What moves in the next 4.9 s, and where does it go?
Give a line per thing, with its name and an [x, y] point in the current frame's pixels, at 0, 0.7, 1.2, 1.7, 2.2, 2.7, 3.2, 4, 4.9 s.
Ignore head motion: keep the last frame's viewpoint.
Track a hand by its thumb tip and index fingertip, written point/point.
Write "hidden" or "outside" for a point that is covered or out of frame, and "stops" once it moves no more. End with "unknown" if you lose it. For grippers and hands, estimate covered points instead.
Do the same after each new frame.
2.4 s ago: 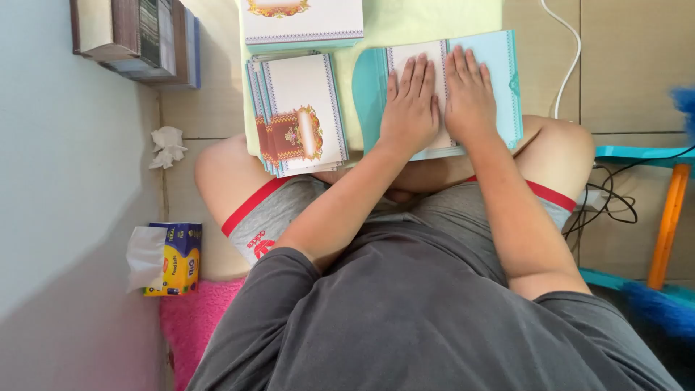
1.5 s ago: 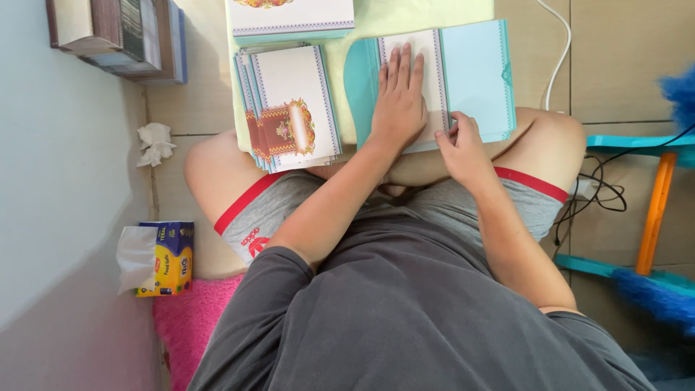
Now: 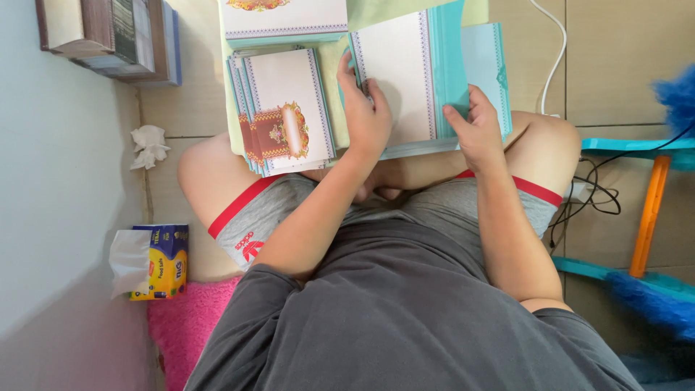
teal and white invitation card: [404, 76] [388, 99] [390, 101] [390, 98] [390, 98] [389, 99] [389, 97] [388, 97] [398, 97]
left hand: [372, 80]/[349, 51] [411, 97]/[406, 60] [408, 98]/[400, 60] [408, 95]/[395, 56] [408, 93]/[396, 55] [405, 94]/[393, 53] [408, 94]/[394, 53] [407, 96]/[393, 54] [407, 101]/[426, 74]
right hand: [446, 109]/[448, 87] [433, 125]/[422, 106] [426, 83]/[408, 53] [428, 105]/[415, 77] [440, 134]/[424, 101] [423, 78]/[404, 44] [427, 102]/[415, 75] [431, 92]/[412, 63] [440, 110]/[444, 76]

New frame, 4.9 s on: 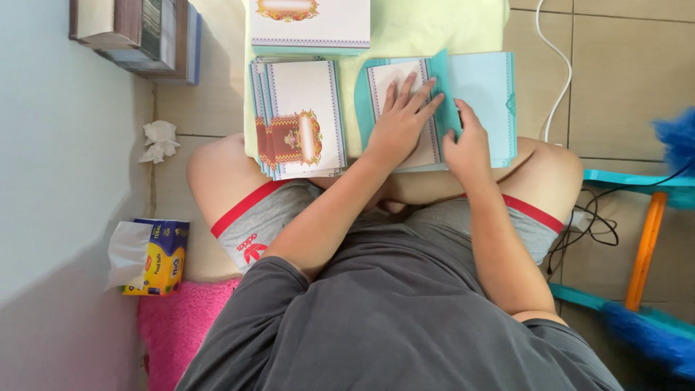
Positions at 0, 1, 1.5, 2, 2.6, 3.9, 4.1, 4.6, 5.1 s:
teal and white invitation card: [410, 113] [418, 111] [405, 114] [408, 114] [408, 116] [407, 115] [408, 115] [411, 113] [406, 93]
left hand: [419, 117]/[440, 93] [425, 123]/[442, 100] [422, 118]/[429, 104] [429, 116]/[428, 84] [426, 111]/[417, 75] [420, 102]/[411, 67] [414, 124]/[408, 89] [409, 120]/[409, 85] [409, 128]/[395, 96]
right hand: [450, 128]/[457, 96] [452, 133]/[446, 114] [435, 147]/[430, 124] [441, 137]/[436, 111] [445, 143]/[438, 115] [442, 139]/[436, 110] [437, 96]/[429, 66] [434, 165]/[451, 134] [400, 167]/[401, 129]

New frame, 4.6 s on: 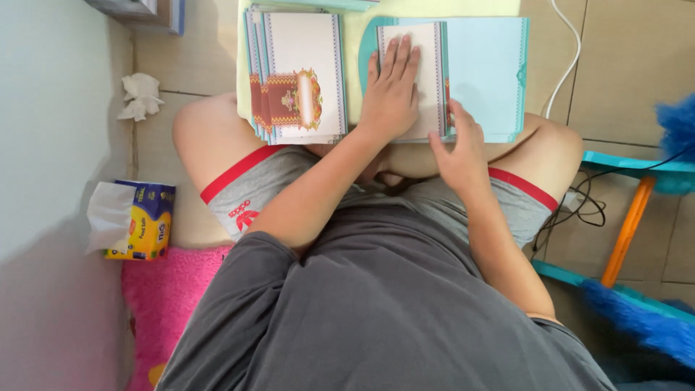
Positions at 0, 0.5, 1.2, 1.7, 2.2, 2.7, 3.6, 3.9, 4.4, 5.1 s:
teal and white invitation card: [413, 81] [409, 59] [291, 88] stops
teal and white invitation card: hidden [453, 81] [450, 81] [455, 79] [426, 73] [417, 78] stops
left hand: [410, 89]/[412, 50] [411, 97]/[397, 61] [365, 87]/[365, 46] [450, 98]/[460, 63] [421, 58]/[416, 14] [430, 80]/[440, 53] [437, 72]/[426, 29] [439, 73]/[427, 30] [437, 70]/[427, 31] [423, 74]/[425, 33]
right hand: [433, 139]/[454, 105] [400, 138]/[403, 97] [513, 95]/[535, 80] [510, 101]/[533, 73] [462, 112]/[456, 90] [461, 83]/[454, 54] [461, 81]/[457, 43] [460, 110]/[458, 77] [461, 130]/[463, 96] [466, 117]/[458, 107]

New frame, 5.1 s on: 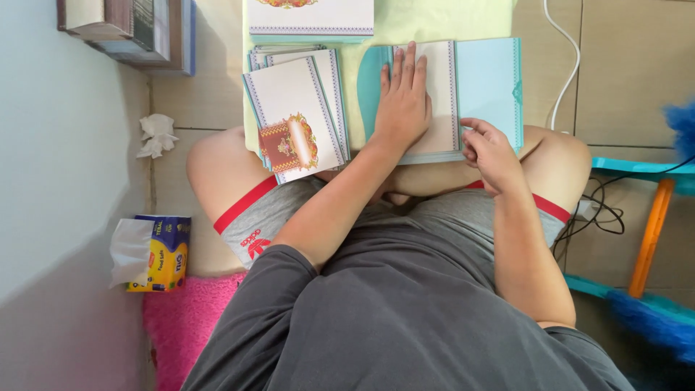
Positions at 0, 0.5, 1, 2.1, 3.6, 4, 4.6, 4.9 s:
teal and white invitation card: [418, 99] [431, 114] [427, 103] [404, 105] [404, 104] [415, 104] [407, 107] [406, 109]
left hand: [421, 95]/[419, 57] [455, 123]/[465, 114] [415, 91]/[410, 47] [423, 101]/[416, 62] [404, 96]/[404, 64] [425, 110]/[437, 95] [424, 106]/[426, 70] [425, 102]/[421, 64]
right hand: [466, 134]/[459, 124] [483, 133]/[489, 127] [453, 122]/[460, 104] [446, 121]/[432, 89] [433, 136]/[453, 104] [464, 118]/[450, 101] [442, 148]/[447, 107] [441, 128]/[435, 98]

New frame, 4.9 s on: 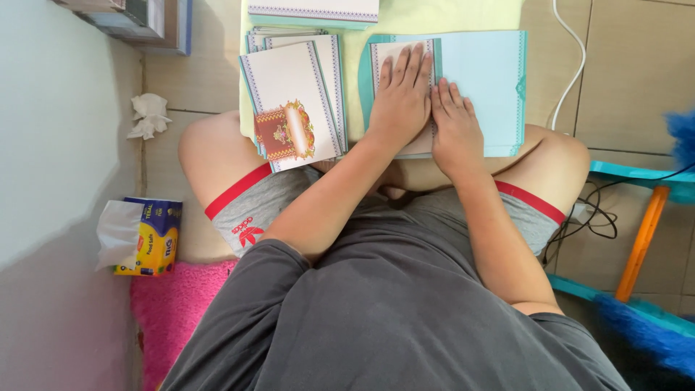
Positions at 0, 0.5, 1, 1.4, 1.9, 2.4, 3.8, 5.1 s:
teal and white invitation card: [405, 98] [407, 94] [408, 98] [407, 98] [400, 105] [394, 99] [354, 105] [296, 107]
teal and white invitation card: hidden hidden hidden hidden [460, 94] [457, 87] [445, 84] [452, 91]
left hand: [426, 91]/[424, 52] [422, 86]/[417, 47] [425, 87]/[418, 46] [431, 75]/[434, 33] [420, 163]/[433, 119] [401, 148]/[428, 114] [307, 150]/[295, 145] [432, 110]/[436, 78]
right hand: [440, 119]/[435, 88] [440, 74]/[432, 42] [446, 115]/[440, 85] [445, 124]/[444, 89] [521, 103]/[528, 90] [505, 97]/[497, 96] [375, 130]/[375, 99] [502, 116]/[524, 94]

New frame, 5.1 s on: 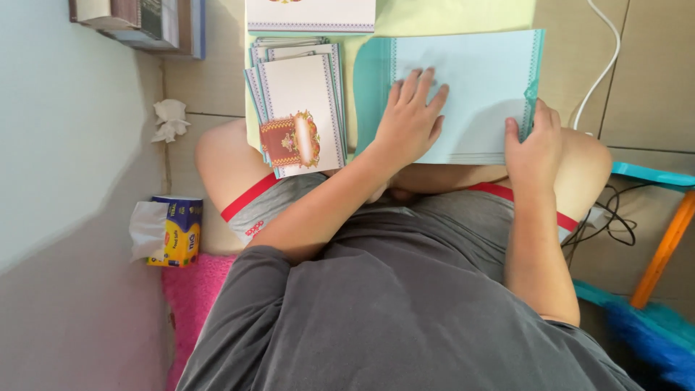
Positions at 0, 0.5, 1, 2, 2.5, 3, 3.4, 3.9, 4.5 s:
teal and white invitation card: [456, 98] [447, 93] [420, 96] [416, 99] [417, 98] [415, 97] [417, 98] [460, 85] [423, 99]
left hand: [434, 118]/[438, 86] [433, 94]/[441, 69] [451, 81]/[463, 41] [446, 74]/[448, 34] [446, 73]/[451, 33] [433, 70]/[441, 23] [430, 68]/[440, 17] [451, 100]/[460, 82] [431, 91]/[448, 63]
right hand: [510, 123]/[534, 99] [476, 131]/[461, 109] [463, 129]/[454, 102] [458, 121]/[462, 84] [466, 83]/[465, 44] [449, 140]/[468, 110] [446, 132]/[456, 118] [514, 116]/[577, 93] [462, 124]/[467, 105]

